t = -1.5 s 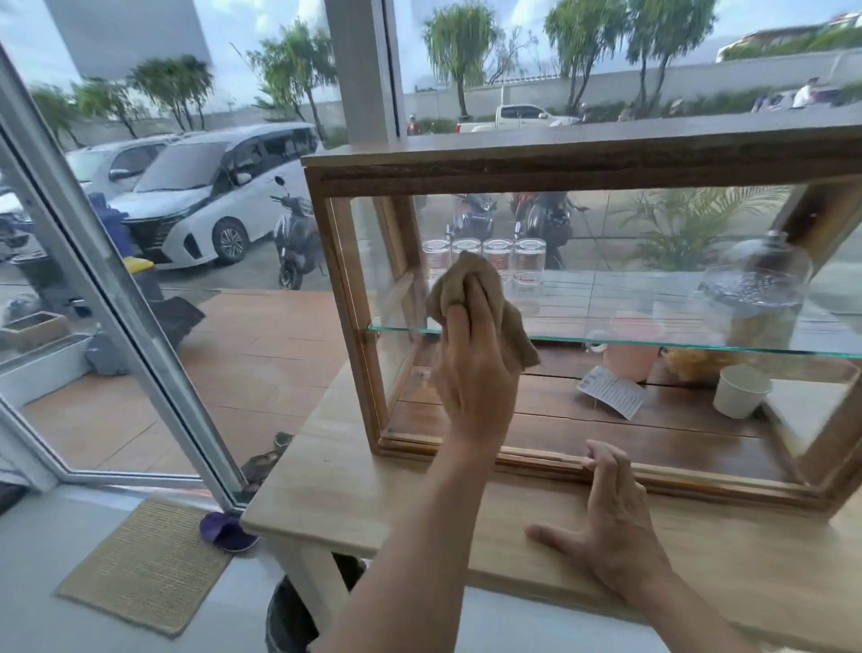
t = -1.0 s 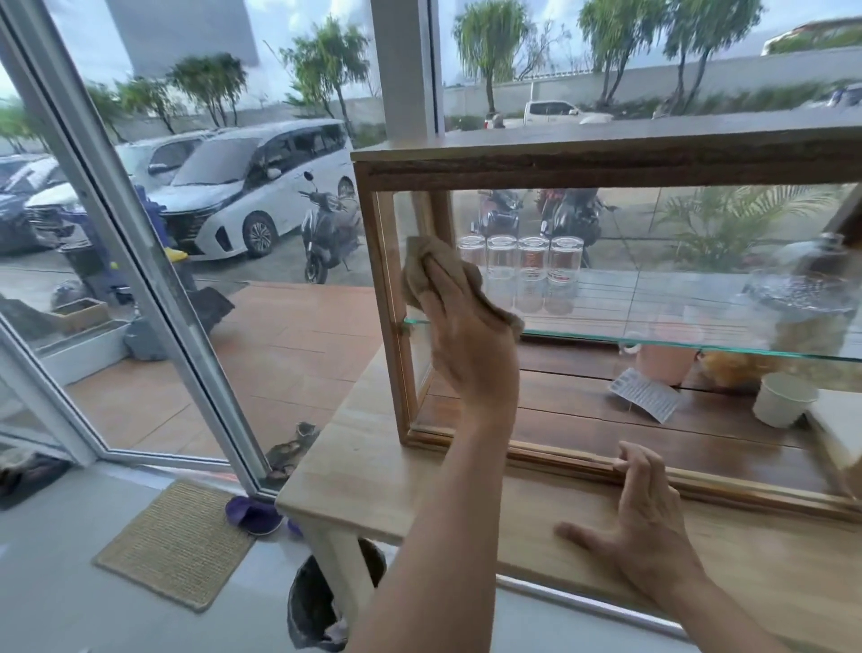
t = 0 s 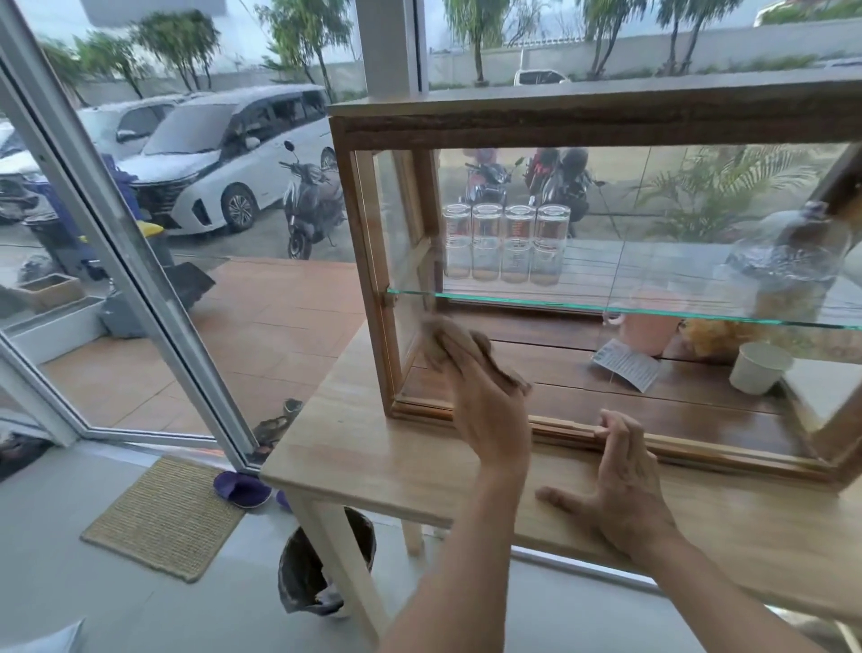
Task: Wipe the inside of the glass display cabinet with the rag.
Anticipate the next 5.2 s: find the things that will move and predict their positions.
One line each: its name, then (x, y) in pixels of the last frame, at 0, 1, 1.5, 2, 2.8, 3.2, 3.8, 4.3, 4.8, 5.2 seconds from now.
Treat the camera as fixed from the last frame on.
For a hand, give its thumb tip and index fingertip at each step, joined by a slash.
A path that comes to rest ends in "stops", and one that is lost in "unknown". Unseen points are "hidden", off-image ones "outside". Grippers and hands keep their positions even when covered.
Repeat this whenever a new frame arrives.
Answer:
brown cloth rag: (461, 353) (448, 400) (448, 379) (540, 410) (555, 409) (566, 392) (451, 285) (498, 351) (523, 269) (483, 222)
left hand: (501, 357)/(447, 322) (444, 393)/(442, 393) (447, 390)/(464, 369) (539, 423)/(550, 420) (551, 418)/(565, 418) (558, 394)/(579, 388) (465, 302)/(464, 270) (505, 363)/(511, 328) (535, 288)/(526, 246) (501, 236)/(471, 194)

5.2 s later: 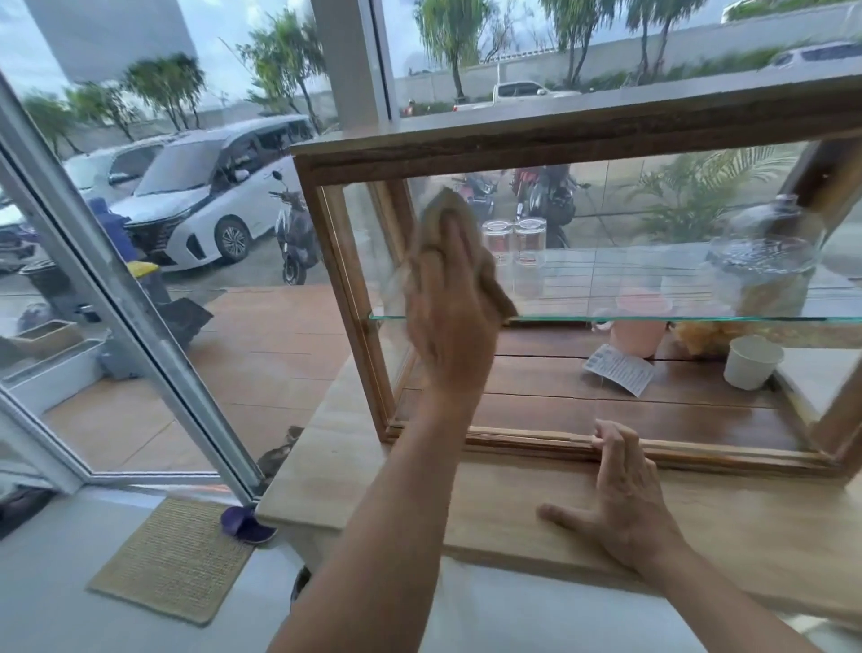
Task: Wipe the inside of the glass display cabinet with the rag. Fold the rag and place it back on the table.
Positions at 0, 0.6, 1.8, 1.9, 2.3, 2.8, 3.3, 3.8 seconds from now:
brown cloth rag: (454, 245) (462, 300) (444, 410) (514, 398) (508, 375) (468, 442) (581, 517) (857, 625)
left hand: (473, 256)/(439, 218) (487, 323)/(445, 278) (465, 415)/(413, 398) (535, 412)/(512, 369) (514, 395)/(517, 358) (474, 437)/(459, 389) (579, 500)/(591, 482) outside/(798, 532)
right hand: (536, 510)/(590, 423) (537, 509)/(592, 421) (540, 506)/(593, 421) (552, 501)/(593, 420) (537, 510)/(593, 421) (537, 511)/(592, 421) (623, 481)/(586, 488) outside/(860, 537)

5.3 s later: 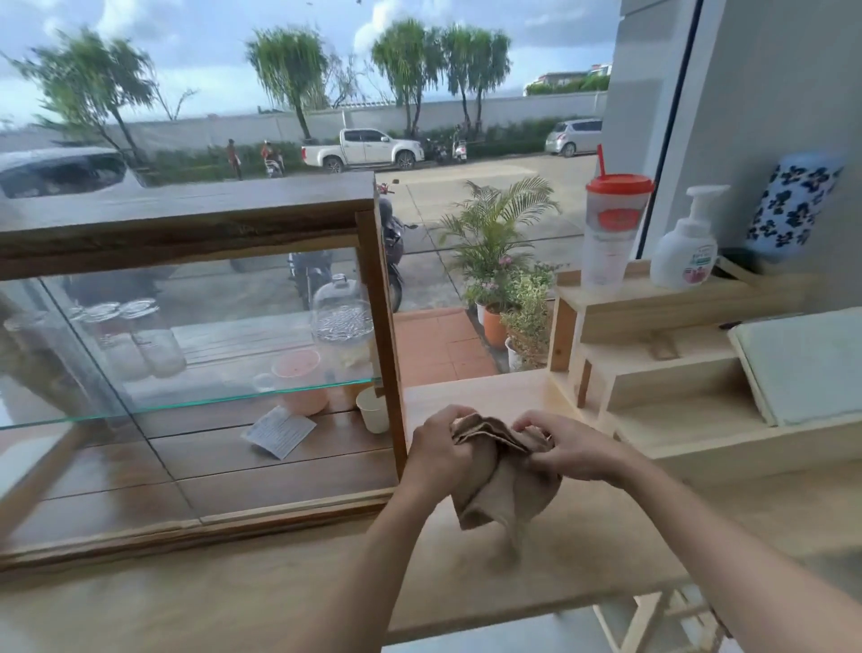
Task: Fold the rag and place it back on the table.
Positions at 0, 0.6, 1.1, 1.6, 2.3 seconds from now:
brown cloth rag: (501, 474) (512, 469) (512, 441) (541, 423) (489, 457)
left hand: (474, 433)/(482, 418) (477, 426)/(472, 414) (503, 412)/(485, 377) (491, 397)/(504, 384) (490, 471)/(484, 437)
right hand: (522, 465)/(510, 438) (533, 413)/(521, 432) (526, 434)/(515, 408) (570, 381)/(554, 376) (511, 478)/(499, 440)

